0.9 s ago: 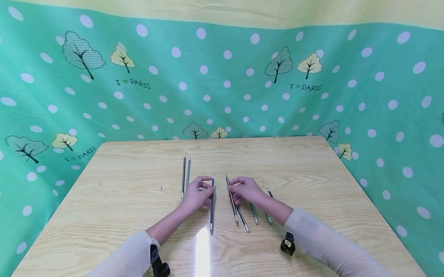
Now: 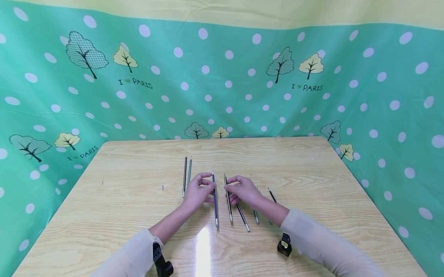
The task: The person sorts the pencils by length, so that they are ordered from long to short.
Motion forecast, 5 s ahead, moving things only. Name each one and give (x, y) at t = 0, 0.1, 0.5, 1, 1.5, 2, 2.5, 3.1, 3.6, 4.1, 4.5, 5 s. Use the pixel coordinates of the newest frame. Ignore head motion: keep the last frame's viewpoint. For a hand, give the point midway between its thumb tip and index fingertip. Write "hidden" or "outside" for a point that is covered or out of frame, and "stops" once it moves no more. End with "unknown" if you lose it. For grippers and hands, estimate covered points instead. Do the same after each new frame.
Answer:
dark blue pencil: (215, 199) (215, 199) (215, 200) (215, 200) (214, 200) (214, 199) (213, 198) (210, 197) (206, 192) (203, 187) (200, 182) (197, 178)
left hand: (211, 180) (210, 180) (211, 180) (210, 180) (210, 181) (210, 181) (209, 180) (206, 178) (202, 174) (199, 169) (196, 165) (194, 162)

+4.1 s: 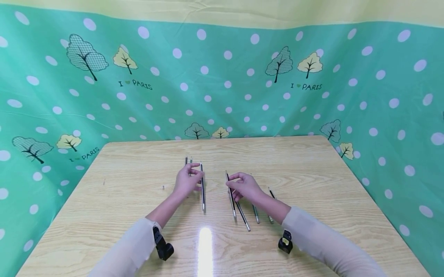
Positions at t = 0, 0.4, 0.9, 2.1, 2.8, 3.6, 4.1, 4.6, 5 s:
dark blue pencil: (203, 187) (200, 182) (197, 178) stops
black striped pencil: (231, 195) (231, 195) (231, 195) (230, 197) (230, 197) (230, 195) (230, 190) (228, 183) (226, 180)
right hand: (224, 183) (225, 184) (224, 184) (223, 185) (224, 186) (224, 182) (224, 178) (223, 172) (221, 168)

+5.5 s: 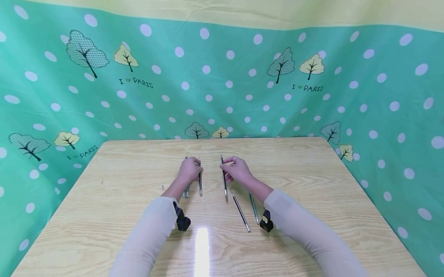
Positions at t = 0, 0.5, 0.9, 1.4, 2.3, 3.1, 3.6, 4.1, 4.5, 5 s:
black striped pencil: (224, 177) (221, 176) (218, 174) (217, 174) (214, 174) (211, 174) stops
right hand: (219, 165) (215, 164) (213, 163) (212, 163) (209, 164) (207, 164) stops

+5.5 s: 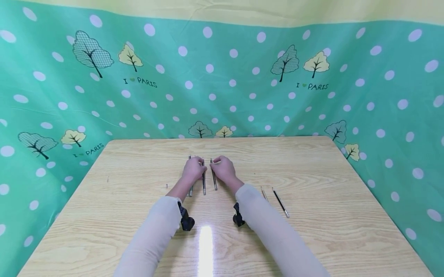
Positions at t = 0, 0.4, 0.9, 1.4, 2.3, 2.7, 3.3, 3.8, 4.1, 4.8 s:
left hand: (202, 165) (202, 165) (202, 164) (205, 163) (211, 172) (219, 181) (227, 195) (232, 200) (233, 201) (235, 198)
right hand: (209, 164) (212, 163) (216, 163) (220, 165) (233, 172) (241, 176) (250, 187) (251, 189) stops

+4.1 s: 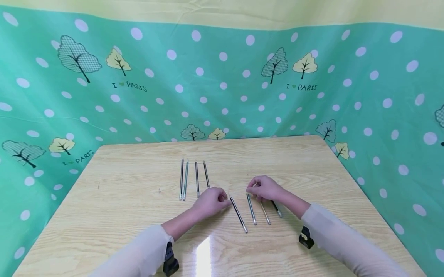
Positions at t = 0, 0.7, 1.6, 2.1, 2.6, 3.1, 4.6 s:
black pencil with silver end: (238, 214) (238, 214) (240, 212) (239, 212) (239, 212) (233, 212) (229, 209)
right hand: (246, 191) (247, 191) (247, 193) (249, 192) (255, 192) (255, 196) (253, 195)

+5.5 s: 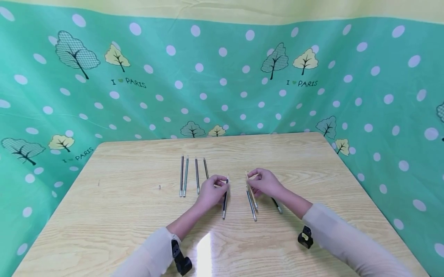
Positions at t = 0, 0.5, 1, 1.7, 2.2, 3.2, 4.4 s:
black pencil with silver end: (225, 199) (226, 190) (225, 189) (224, 189) (224, 189) (220, 181) (218, 172)
tan pencil: (252, 191) (242, 188) (238, 187) stops
left hand: (225, 183) (221, 173) (219, 172) (218, 172) (218, 171) (214, 165) (213, 160)
right hand: (246, 181) (237, 178) (232, 176) stops

